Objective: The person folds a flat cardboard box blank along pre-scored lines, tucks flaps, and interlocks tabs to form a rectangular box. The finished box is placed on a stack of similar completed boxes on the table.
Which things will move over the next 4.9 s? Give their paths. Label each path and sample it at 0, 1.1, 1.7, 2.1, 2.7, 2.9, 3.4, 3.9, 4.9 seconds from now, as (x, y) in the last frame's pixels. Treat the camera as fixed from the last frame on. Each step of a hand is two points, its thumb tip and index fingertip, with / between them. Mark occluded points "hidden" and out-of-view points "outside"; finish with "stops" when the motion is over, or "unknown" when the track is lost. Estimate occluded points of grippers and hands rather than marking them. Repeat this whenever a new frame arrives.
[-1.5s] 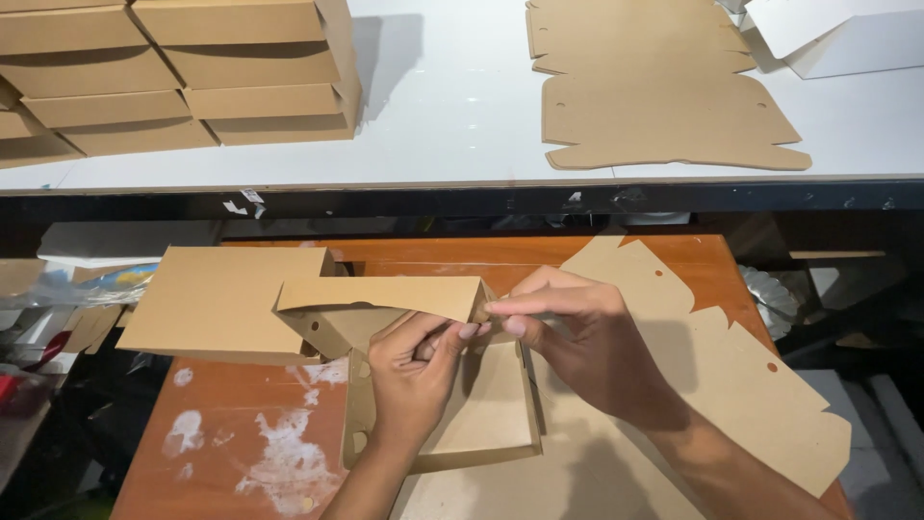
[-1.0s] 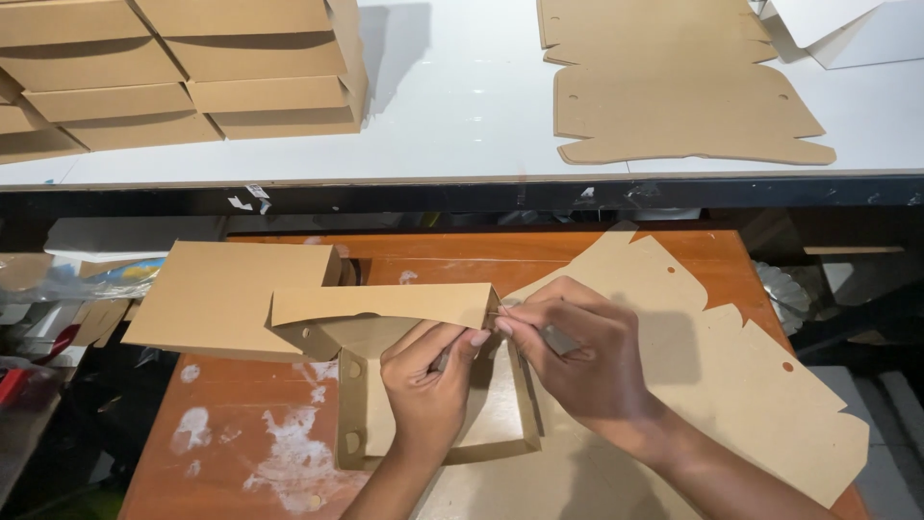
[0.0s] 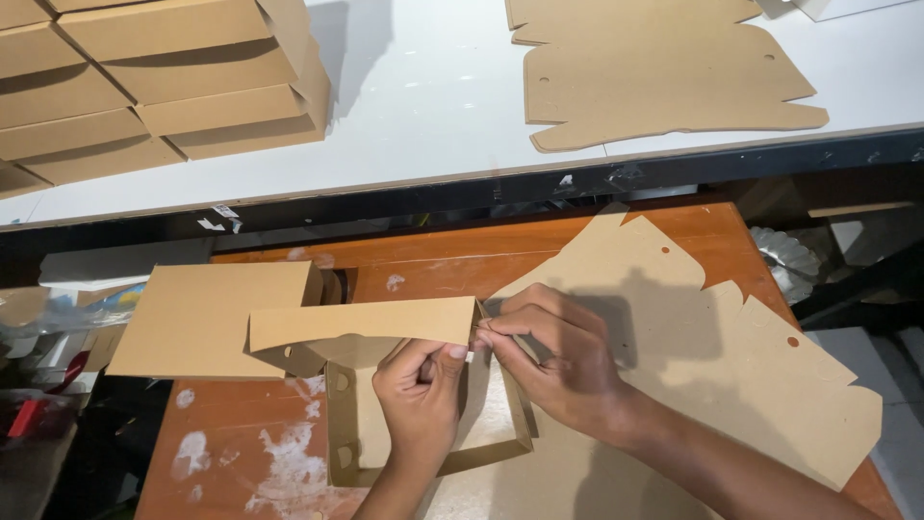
brown cardboard box with hinged lid: (407, 387) (392, 357) (393, 350) (393, 352) (396, 357) (394, 358) (407, 343) (461, 372) (522, 447)
left hand: (460, 346)/(472, 351) (449, 350)/(458, 366) (464, 353)/(465, 360) (453, 342)/(465, 370) (455, 343)/(455, 389) (461, 339)/(466, 364) (468, 346)/(492, 326) (371, 389)/(361, 369) (392, 501)/(438, 471)
right hand: (479, 336)/(486, 326) (486, 338)/(497, 342) (482, 345)/(503, 351) (481, 347)/(504, 328) (474, 360)/(484, 358) (469, 366)/(483, 353) (474, 342)/(506, 330) (542, 307)/(528, 263) (632, 455)/(620, 402)

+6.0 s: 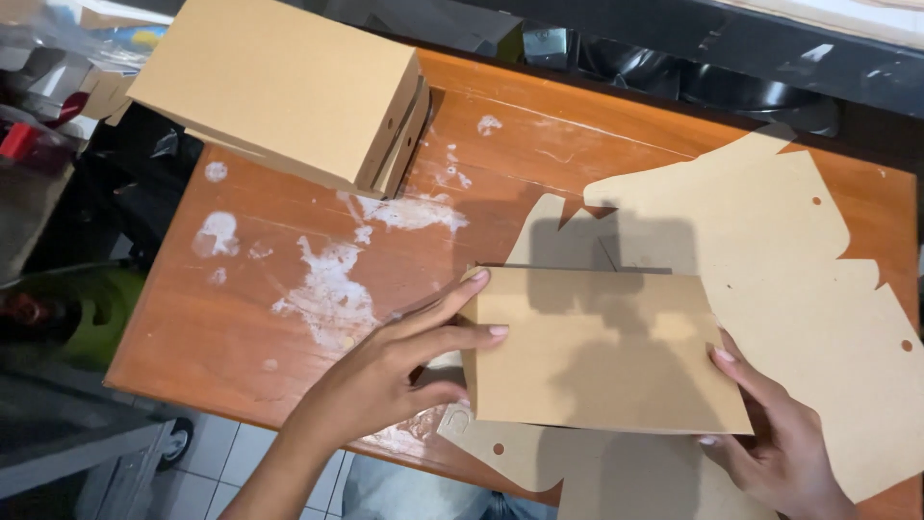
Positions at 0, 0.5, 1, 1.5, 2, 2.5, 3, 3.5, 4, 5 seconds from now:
brown cardboard box with hinged lid: (601, 350) (600, 353) (606, 355) (600, 352) (598, 350) (592, 333) (596, 335) (610, 346) (615, 344) (681, 439)
left hand: (466, 392)/(502, 337) (472, 412)/(499, 331) (498, 413)/(512, 336) (494, 412)/(507, 327) (488, 409)/(495, 320) (485, 382)/(439, 325) (471, 374)/(469, 332) (487, 378)/(491, 346) (505, 392)/(501, 358) (521, 481)/(594, 386)
right hand: (702, 438)/(721, 356) (699, 426)/(729, 364) (707, 427)/(738, 365) (692, 433)/(725, 364) (687, 425)/(727, 366) (681, 415)/(714, 367) (689, 426)/(725, 373) (732, 438)/(753, 390) (728, 428)/(814, 375) (854, 410)/(804, 310)

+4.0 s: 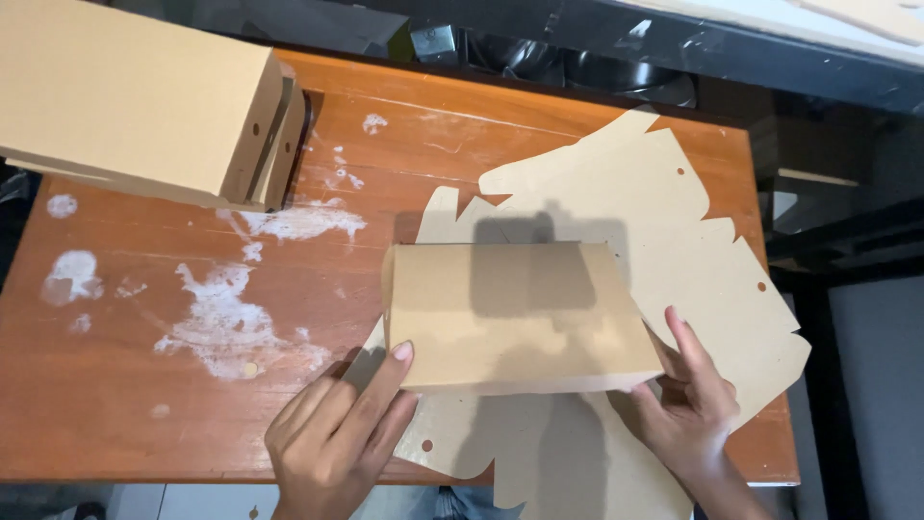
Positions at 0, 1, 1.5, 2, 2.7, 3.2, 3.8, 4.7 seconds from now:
brown cardboard box with hinged lid: (514, 318) (559, 390) (522, 368) (535, 346) (553, 332) (556, 330) (483, 360) (472, 417)
left hand: (413, 384)/(401, 352) (389, 463)/(469, 358) (470, 433)/(478, 360) (466, 424)/(485, 374) (475, 396)/(486, 362) (508, 448)/(519, 359) (404, 430)/(392, 417) (391, 509)/(336, 385)
right hand: (627, 375)/(684, 312) (696, 334)/(656, 255) (558, 491)/(555, 359) (508, 410)/(499, 404) (521, 387)/(517, 380) (536, 411)/(577, 349) (604, 360)/(592, 294) (565, 512)/(567, 389)

